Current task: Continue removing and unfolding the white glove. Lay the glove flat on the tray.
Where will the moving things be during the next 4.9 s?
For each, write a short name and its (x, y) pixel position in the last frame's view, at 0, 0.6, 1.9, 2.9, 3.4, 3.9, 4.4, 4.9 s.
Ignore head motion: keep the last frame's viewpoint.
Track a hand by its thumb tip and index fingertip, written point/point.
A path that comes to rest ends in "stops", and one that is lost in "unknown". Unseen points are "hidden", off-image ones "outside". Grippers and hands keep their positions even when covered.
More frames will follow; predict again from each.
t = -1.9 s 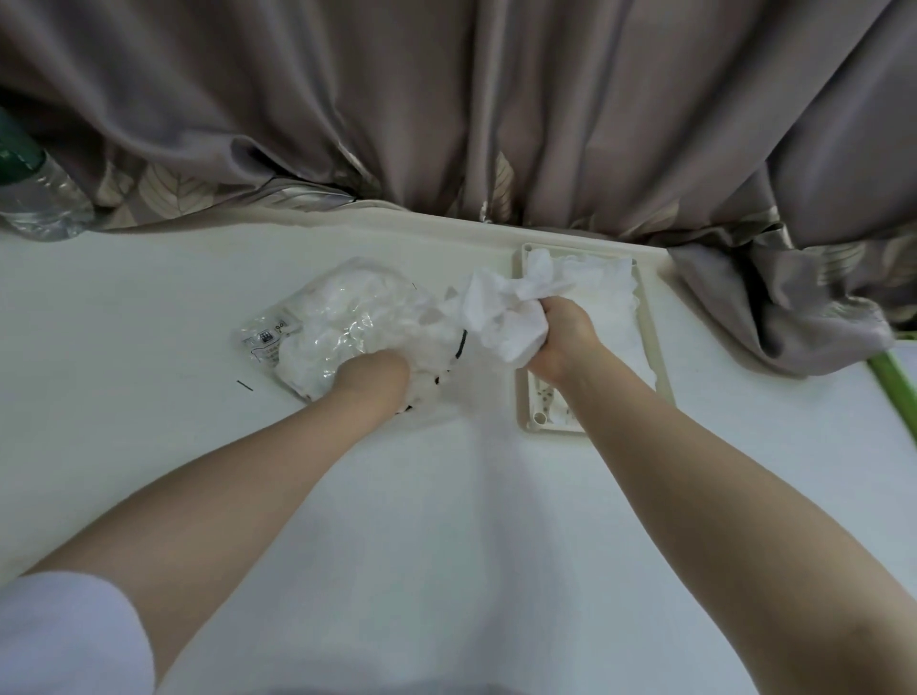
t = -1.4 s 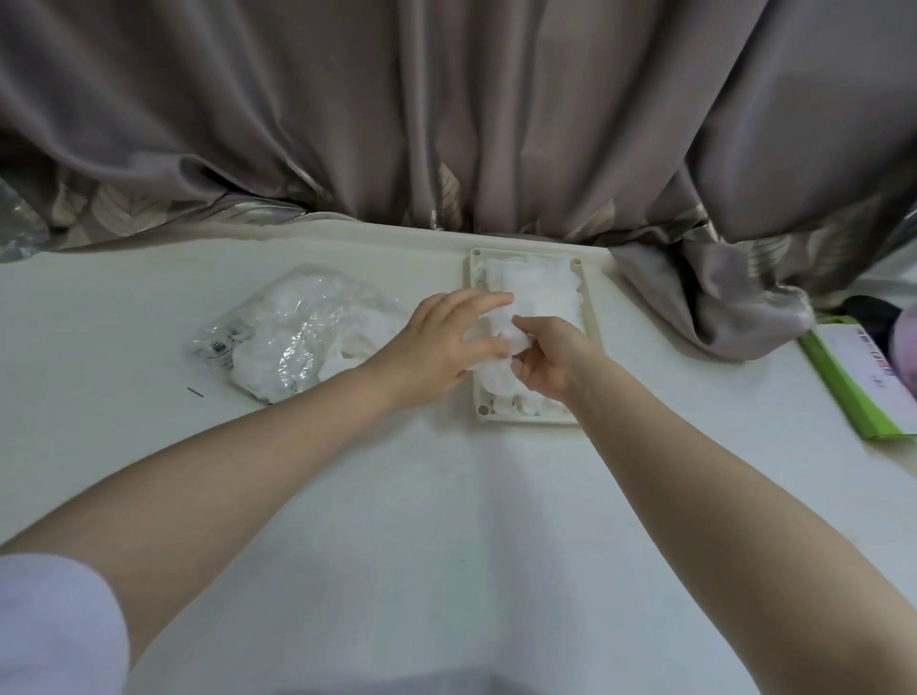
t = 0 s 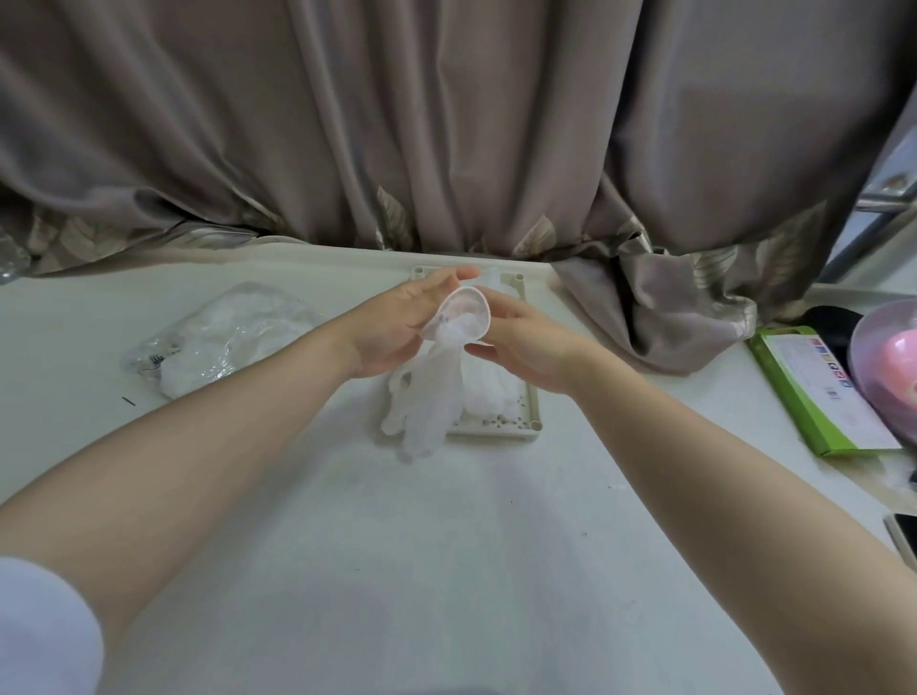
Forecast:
white disposable glove: (434, 375) (482, 367) (463, 331) (417, 314) (417, 314) (417, 314) (417, 314) hidden
white disposable glove: hidden hidden hidden hidden (278, 395) (276, 343) (336, 337) (416, 362)
clear plastic bag of gloves: (226, 341) (226, 341) (226, 341) (226, 341) (244, 345) (230, 351) stops
left hand: (466, 277)/(487, 279) (476, 315)/(472, 329) (448, 331)/(448, 283) (288, 336)/(305, 343) (273, 425)/(291, 365) (276, 372)/(290, 359) (369, 351)/(369, 307) (381, 318)/(387, 340)
right hand: (450, 334)/(432, 310) (469, 318)/(470, 299) (486, 319)/(483, 271) (329, 347)/(321, 351) (313, 412)/(317, 411) (344, 321)/(335, 324) (351, 316)/(337, 320) (480, 299)/(470, 315)

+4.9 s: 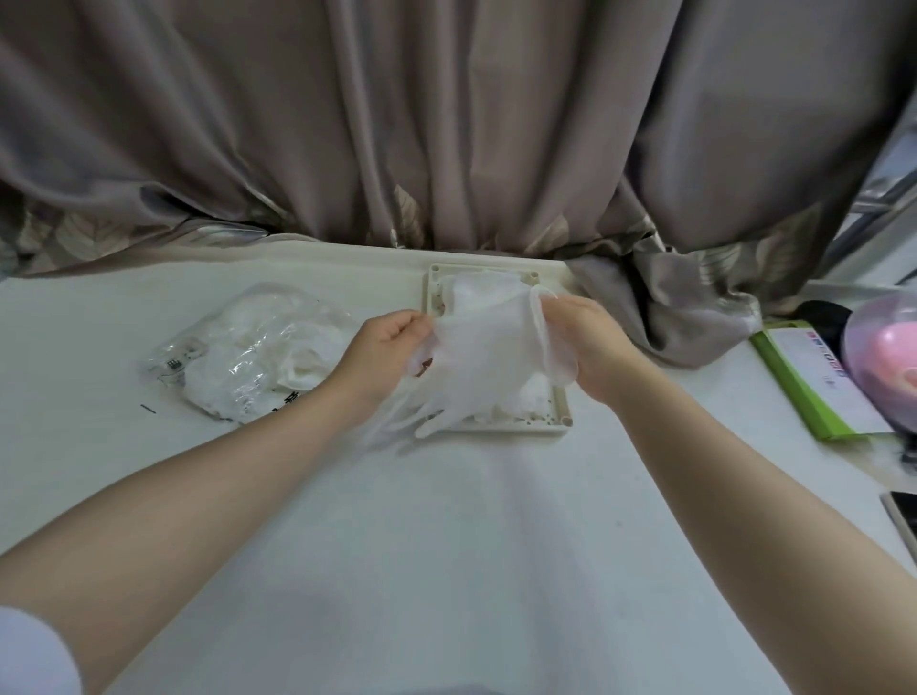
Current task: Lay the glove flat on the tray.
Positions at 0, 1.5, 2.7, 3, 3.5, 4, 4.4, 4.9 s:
white disposable glove: (476, 364) (506, 325) (470, 322) stops
left hand: (430, 320)/(437, 342) (491, 280)/(492, 301) (415, 326)/(406, 330) (298, 348)/(301, 362) (295, 368)/(308, 320) (306, 361)/(305, 338) (293, 348)/(291, 346) (285, 342)/(266, 346)
right hand: (529, 301)/(524, 317) (515, 287)/(507, 290) (477, 315)/(492, 324) (371, 343)/(362, 350) (330, 366)/(338, 367) (353, 318)/(342, 324) (390, 300)/(383, 309) (318, 373)/(342, 373)

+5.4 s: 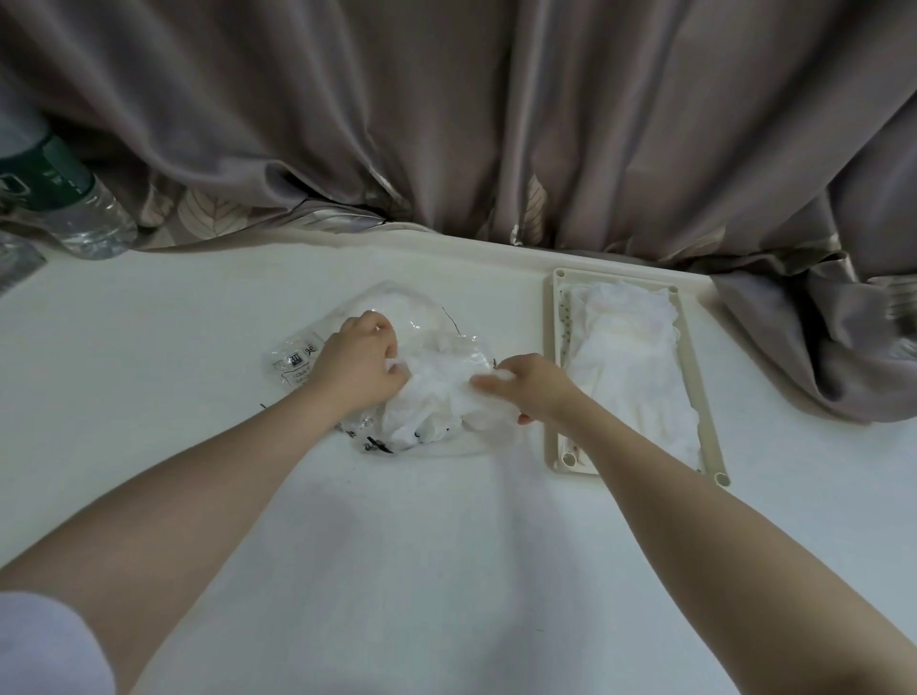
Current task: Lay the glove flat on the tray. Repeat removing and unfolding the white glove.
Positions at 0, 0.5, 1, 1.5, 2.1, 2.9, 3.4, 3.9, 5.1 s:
white disposable glove: (456, 387) (486, 389) (573, 326) (652, 410) (814, 481) (850, 472) (819, 424) (779, 435) (821, 421)
left hand: (399, 364)/(388, 357) (467, 382)/(452, 373) (434, 369)/(422, 371) (592, 404)/(580, 393) (672, 346)/(707, 341) (797, 351)/(761, 371) (728, 281)/(719, 272) (682, 325)/(704, 332) (721, 420)/(750, 400)
right hand: (473, 380)/(493, 396) (485, 366)/(501, 378) (600, 302)/(587, 294) (681, 371)/(643, 363) (848, 434)/(786, 504) (787, 352)/(800, 360) (816, 307)/(849, 338) (777, 320)/(813, 339) (855, 318)/(826, 309)

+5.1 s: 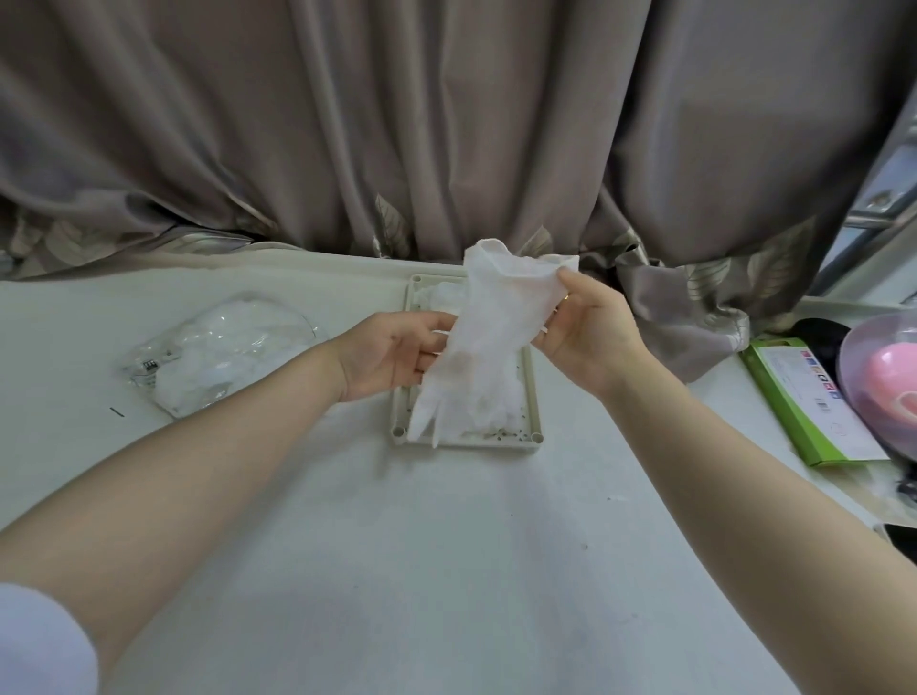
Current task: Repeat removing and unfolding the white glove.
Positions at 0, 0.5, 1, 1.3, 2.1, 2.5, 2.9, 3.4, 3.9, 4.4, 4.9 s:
white disposable glove: (484, 337) (479, 350) (473, 363) (470, 337) (462, 342) (439, 328) stops
white disposable glove: hidden hidden hidden hidden hidden hidden hidden (307, 395) (298, 364) (282, 380) (286, 321)
left hand: (443, 354)/(481, 341) (501, 309)/(481, 269) (472, 324)/(476, 324) (449, 304)/(450, 305) (473, 339)/(467, 295) (450, 307)/(454, 286) (298, 347)/(299, 365) (279, 407)/(300, 373) (274, 364)/(264, 361) (241, 382)/(235, 365) (285, 386)/(324, 376)
right hand: (550, 269)/(527, 264) (471, 298)/(449, 290) (472, 320)/(468, 341) (493, 308)/(501, 299) (457, 391)/(482, 321) (453, 351)/(490, 324) (355, 356)/(353, 362) (328, 393)/(334, 393) (333, 341)/(325, 345) (326, 358)/(335, 369) (294, 272)/(281, 291)

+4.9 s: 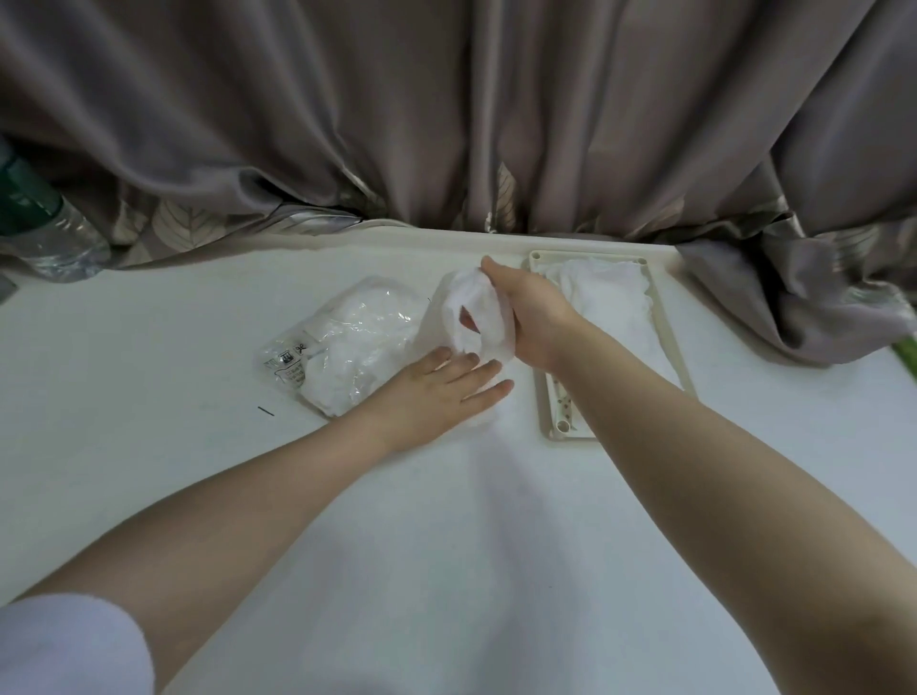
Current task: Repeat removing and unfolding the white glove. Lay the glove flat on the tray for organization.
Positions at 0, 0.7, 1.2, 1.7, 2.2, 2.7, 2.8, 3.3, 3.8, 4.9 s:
white disposable glove: (467, 318) (576, 366) (635, 377) (713, 433) (740, 397) (781, 364) (776, 365) (640, 350) (618, 337) (627, 333)
left hand: (459, 386)/(496, 374) (531, 417)/(515, 316) (583, 341)/(593, 344) (721, 372)/(742, 372) (673, 310)/(706, 318) (726, 297)/(753, 330) (719, 268)/(718, 310) (600, 302)/(623, 296) (609, 299)/(591, 276) (435, 364)/(436, 355)
right hand: (477, 263)/(459, 284) (582, 320)/(578, 321) (678, 354)/(661, 354) (702, 389)/(675, 357) (690, 368)/(714, 385) (745, 342)/(716, 298) (758, 328)/(717, 318) (639, 290)/(629, 306) (616, 306)/(635, 267) (509, 371)/(495, 377)

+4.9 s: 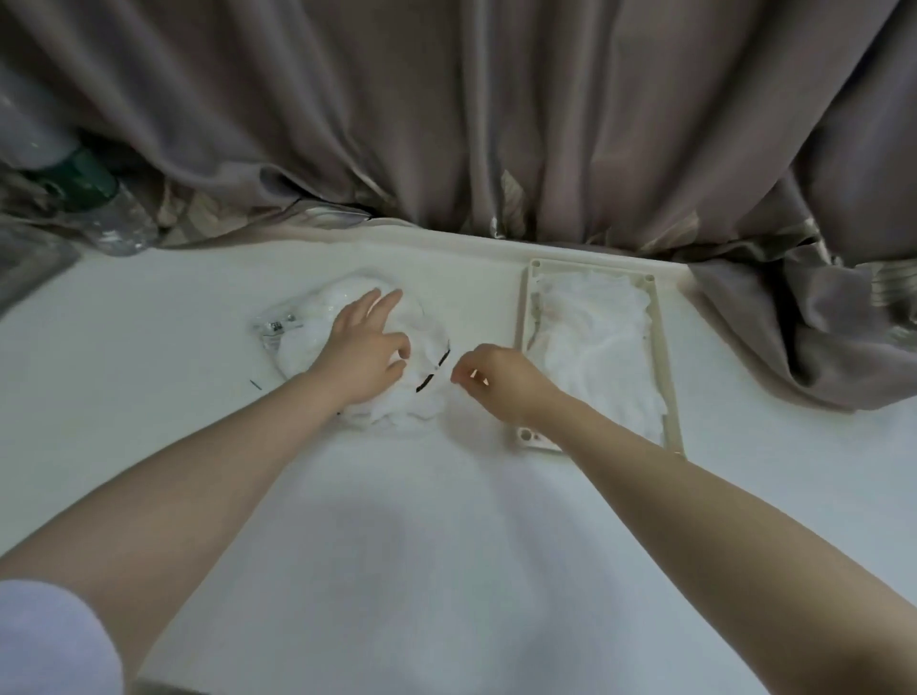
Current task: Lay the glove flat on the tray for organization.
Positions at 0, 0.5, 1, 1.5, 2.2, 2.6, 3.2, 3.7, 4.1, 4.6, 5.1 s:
white disposable glove: hidden (405, 394) (423, 365) (512, 370) (542, 343) (539, 311) (567, 351) (613, 370) (650, 339) (572, 412) (595, 364)
clear plastic bag of gloves: (348, 344) (342, 340) (338, 341) (334, 321) stops
left hand: (402, 358)/(407, 350) (354, 396)/(384, 355) (365, 400)/(379, 383) (495, 387)/(502, 380) (531, 295)/(539, 304) (533, 266)/(535, 272) (565, 328)/(589, 311) (564, 294)/(578, 296) (623, 262)/(615, 273) (600, 324)/(597, 334) (610, 277)/(606, 285)
right hand: (466, 372)/(456, 377) (428, 405)/(427, 406) (460, 331)/(464, 338) (558, 337)/(539, 328) (602, 374)/(585, 376) (591, 324)/(590, 296) (580, 312)/(569, 322) (651, 373)/(609, 376) (691, 381)/(716, 364) (603, 379)/(589, 356) (625, 332)/(638, 332)

